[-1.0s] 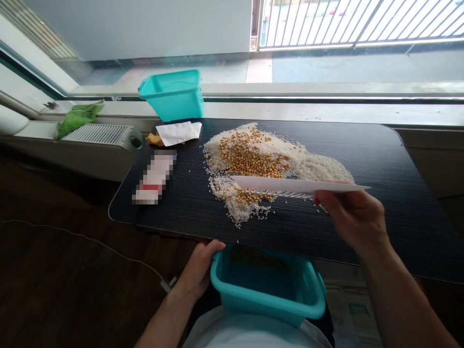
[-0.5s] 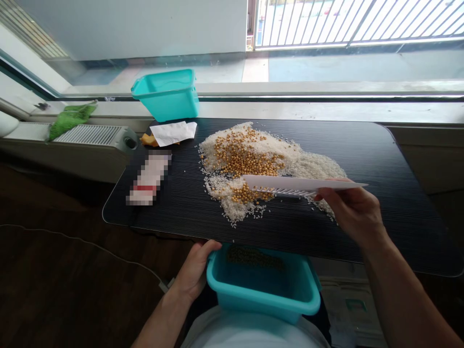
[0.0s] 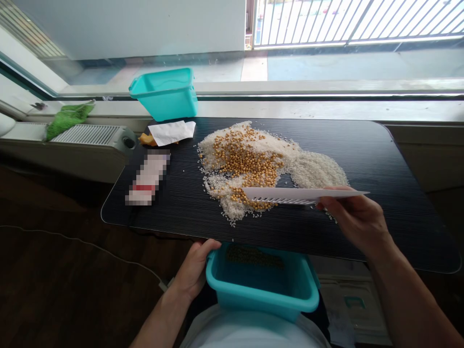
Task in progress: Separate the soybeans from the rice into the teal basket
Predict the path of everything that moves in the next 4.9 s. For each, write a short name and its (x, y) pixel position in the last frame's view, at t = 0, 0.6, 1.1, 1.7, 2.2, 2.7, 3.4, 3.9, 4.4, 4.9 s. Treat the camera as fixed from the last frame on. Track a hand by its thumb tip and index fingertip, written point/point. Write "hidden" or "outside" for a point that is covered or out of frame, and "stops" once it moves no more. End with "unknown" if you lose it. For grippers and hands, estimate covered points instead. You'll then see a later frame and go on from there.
white slotted plastic divider: (303, 196) (324, 205) (343, 240) (317, 202) (322, 208) (319, 208) (318, 211) (315, 215) (307, 224) (310, 203)
left hand: (225, 241)/(222, 245) (224, 240)/(223, 244) (223, 241)/(218, 253) (225, 241)/(224, 246) (223, 240)/(222, 247) (223, 241)/(221, 247) (223, 240)/(219, 250) (224, 240)/(217, 252) (225, 240)/(224, 247) (224, 241)/(222, 248)
right hand: (318, 197)/(317, 195) (340, 208)/(340, 205) (364, 244)/(359, 236) (336, 205)/(340, 206) (341, 212)/(346, 210) (337, 213)/(344, 216) (337, 215)/(342, 219) (337, 218)/(340, 221) (327, 229)/(329, 229) (327, 206)/(333, 209)

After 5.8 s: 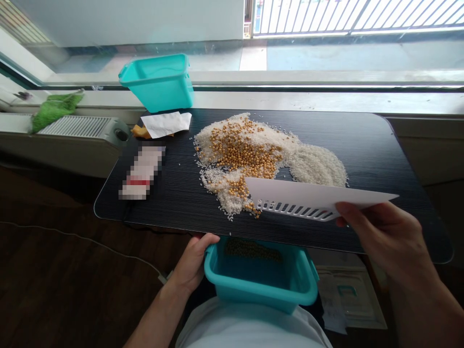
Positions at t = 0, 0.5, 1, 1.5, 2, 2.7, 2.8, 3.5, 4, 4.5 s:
white slotted plastic divider: (313, 197) (315, 200) (314, 205) (281, 206) (302, 216) (307, 199) (304, 200) (308, 202) (300, 202) (293, 210)
right hand: (330, 204)/(335, 208) (334, 205)/(340, 209) (331, 209)/(338, 211) (307, 210)/(307, 210) (325, 214)/(328, 217) (324, 202)/(329, 205) (324, 202)/(329, 205) (330, 206)/(328, 206) (325, 203)/(325, 204) (319, 212)/(318, 213)

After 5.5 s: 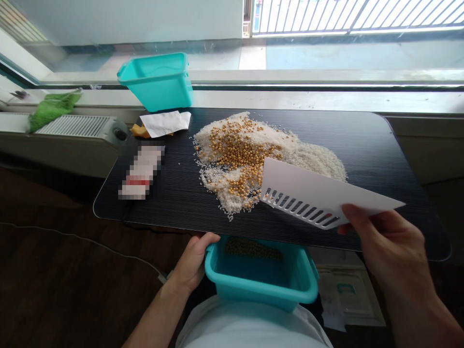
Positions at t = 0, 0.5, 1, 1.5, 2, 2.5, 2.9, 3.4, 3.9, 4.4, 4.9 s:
white slotted plastic divider: (319, 194) (303, 196) (300, 195) (296, 201) (284, 214) (293, 210) (308, 186) (300, 187) (304, 189) (302, 191) (297, 190)
teal plastic basket with soybeans: (261, 272) (263, 273) (262, 272) (262, 272) (263, 273) (263, 273) (263, 273) (263, 273) (243, 272) (250, 279) (251, 274)
left hand: (222, 234)/(220, 240) (223, 235)/(223, 237) (224, 234)/(222, 236) (224, 234)/(223, 236) (231, 231)/(228, 224) (229, 230)/(227, 222) (218, 221)/(224, 221) (218, 222)/(225, 220) (210, 234)/(208, 228) (214, 234)/(211, 238) (215, 232)/(213, 232)
right hand: (335, 202)/(341, 205) (324, 199)/(326, 203) (319, 199)/(322, 203) (315, 204)/(318, 208) (307, 215)/(311, 216) (321, 208)/(317, 209) (328, 191)/(330, 193) (324, 191)/(324, 192) (323, 192)/(328, 197) (324, 195)/(326, 198) (317, 191)/(321, 198)

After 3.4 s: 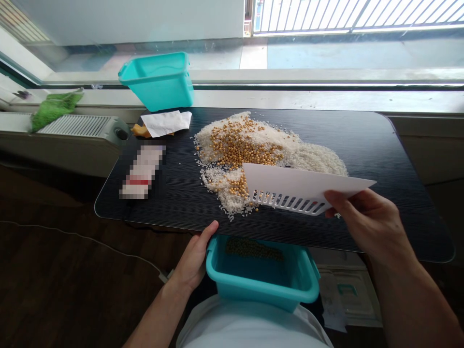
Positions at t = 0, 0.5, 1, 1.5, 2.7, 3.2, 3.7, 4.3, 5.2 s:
white slotted plastic divider: (300, 188) (304, 189) (302, 191) (298, 190) (280, 221) (334, 190) (326, 205) (274, 204) (295, 190)
teal plastic basket with soybeans: (262, 273) (242, 272) (248, 281) (250, 275) (240, 279) (261, 302) (269, 299) (278, 295) (283, 287)
left hand: (218, 222)/(225, 220) (210, 234)/(208, 228) (214, 233)/(211, 237) (215, 231)/(213, 232) (202, 236)/(199, 240) (215, 247)/(211, 246) unknown
right hand: (324, 191)/(324, 193) (323, 193)/(329, 197) (324, 196)/(326, 198) (317, 192)/(321, 198) (306, 223)/(306, 218) (354, 206)/(363, 218) (348, 224)/(356, 232) (297, 217)/(294, 213) (310, 204)/(313, 208)

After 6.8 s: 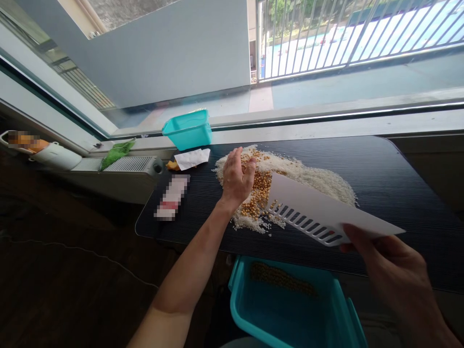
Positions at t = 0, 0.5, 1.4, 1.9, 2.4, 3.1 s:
white slotted plastic divider: (322, 210) (326, 220) (323, 214) (319, 209) (328, 218) (327, 224)
teal plastic basket with soybeans: (291, 305) (291, 305) (288, 311) (283, 309) (267, 303) (282, 311)
left hand: (251, 157)/(243, 147) (216, 234)/(216, 225) (244, 268)/(241, 279) (241, 267)/(245, 272) (227, 264)/(233, 267) (237, 267)/(240, 272)
right hand: (338, 225)/(344, 228) (349, 234)/(356, 238) (339, 221)/(350, 229) (334, 219)/(346, 227) (348, 227)/(354, 231) (349, 234)/(354, 240)

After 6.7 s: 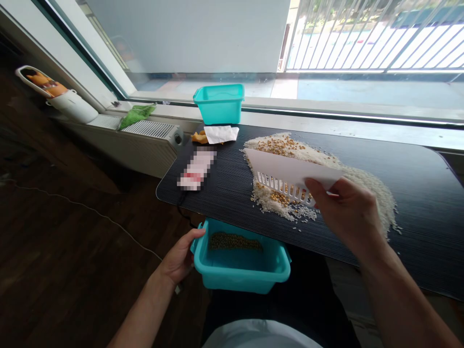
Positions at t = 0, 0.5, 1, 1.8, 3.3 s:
white slotted plastic divider: (291, 176) (283, 178) (279, 182) (279, 183) (263, 212)
right hand: (305, 181)/(307, 188) (297, 182)/(301, 192) (294, 183)/(300, 194) (294, 184)/(299, 194) (280, 213)/(280, 217)

